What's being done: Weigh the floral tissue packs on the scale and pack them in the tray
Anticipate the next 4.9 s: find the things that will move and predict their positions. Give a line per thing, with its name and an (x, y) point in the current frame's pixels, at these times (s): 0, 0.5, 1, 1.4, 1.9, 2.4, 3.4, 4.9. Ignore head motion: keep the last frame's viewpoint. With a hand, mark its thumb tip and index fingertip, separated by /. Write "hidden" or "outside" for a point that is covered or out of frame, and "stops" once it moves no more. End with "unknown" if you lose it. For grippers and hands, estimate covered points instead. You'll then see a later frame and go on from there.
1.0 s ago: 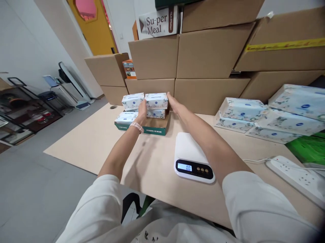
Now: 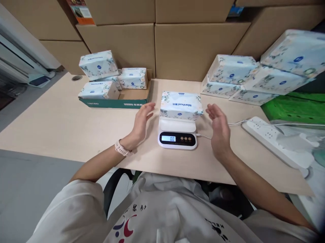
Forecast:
floral tissue pack: (181, 105) (181, 105) (181, 105) (181, 105) (181, 105) (181, 105) (181, 105) (194, 92)
left hand: (152, 106)/(155, 105) (146, 108)/(154, 110) (147, 107)/(155, 110) (147, 107)/(155, 110) (147, 107)/(155, 110) (147, 108)/(155, 110) (146, 107)/(154, 110) (188, 96)/(175, 75)
right hand: (214, 120)/(211, 105) (223, 124)/(218, 110) (228, 130)/(216, 112) (230, 132)/(217, 114) (228, 133)/(216, 114) (231, 134)/(217, 114) (236, 135)/(222, 114) (202, 102)/(218, 81)

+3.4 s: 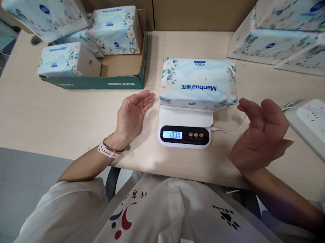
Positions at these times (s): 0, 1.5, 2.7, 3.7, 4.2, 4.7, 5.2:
floral tissue pack: (199, 83) (223, 59) hidden hidden hidden hidden hidden
floral tissue pack: (69, 61) (69, 61) (73, 64) outside (199, 90) (198, 93) (198, 93)
left hand: (135, 91)/(149, 94) (216, 73)/(189, 14) (46, 63)/(54, 73) unknown
right hand: (287, 146)/(268, 104) (241, 85)/(289, 24) (146, 37)/(144, 20) unknown

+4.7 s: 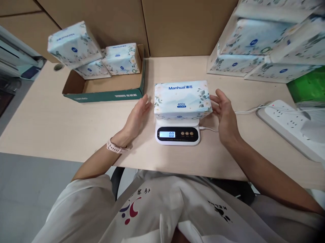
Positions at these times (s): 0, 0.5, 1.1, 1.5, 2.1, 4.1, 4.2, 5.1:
floral tissue pack: (182, 100) (182, 100) (182, 100) (182, 100) (182, 100) (182, 100) (193, 96) (252, 76)
left hand: (142, 96)/(149, 91) (141, 97)/(149, 92) (142, 98)/(150, 92) (142, 97)/(149, 92) (143, 97)/(149, 91) (143, 101)/(152, 95) (142, 103)/(148, 95) (244, 75)/(240, 77)
right hand: (225, 102)/(214, 90) (220, 108)/(214, 91) (218, 108)/(213, 92) stops

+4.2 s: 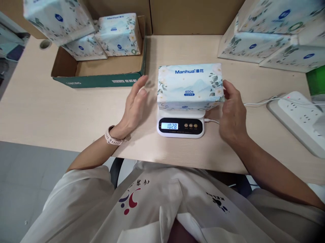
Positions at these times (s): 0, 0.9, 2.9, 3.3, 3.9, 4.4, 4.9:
floral tissue pack: (200, 84) (268, 62) (276, 71) stops
floral tissue pack: (59, 19) (59, 19) (181, 76) (186, 86) stops
left hand: (142, 89)/(149, 81) (265, 58)/(257, 62) unknown

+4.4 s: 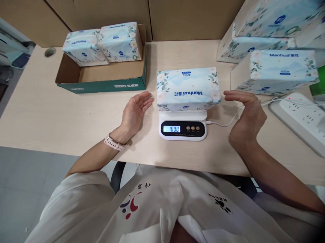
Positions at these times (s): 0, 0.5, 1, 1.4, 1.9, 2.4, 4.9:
floral tissue pack: (188, 89) (188, 89) (188, 89) (188, 89) (188, 89) (224, 71) (319, 40)
left hand: (139, 93)/(148, 94) (138, 94)/(149, 94) (139, 93)/(148, 94) (139, 93)/(148, 95) (137, 90)/(150, 92) (185, 82)/(192, 72) unknown
right hand: (261, 103)/(225, 98) (256, 103)/(224, 96) (254, 102)/(222, 97) (251, 103)/(222, 97) (239, 101)/(216, 92) (250, 93)/(268, 52) outside

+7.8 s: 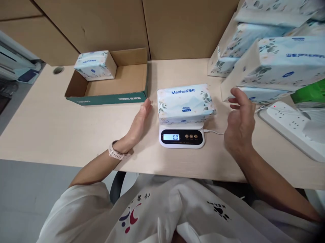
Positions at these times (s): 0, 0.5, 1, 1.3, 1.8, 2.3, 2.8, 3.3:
left hand: (142, 103)/(152, 98) (139, 99)/(151, 102) (142, 100)/(151, 103) (144, 102)/(152, 104) (150, 109)/(152, 104) (151, 109)/(152, 104) (152, 109)/(152, 104) (163, 131)/(148, 84)
right hand: (232, 112)/(234, 86) (230, 114)/(223, 95) (232, 113)/(216, 100) (233, 114)/(216, 101) (232, 114)/(213, 104) (232, 114)/(213, 104) (233, 116)/(213, 105) (209, 125)/(223, 98)

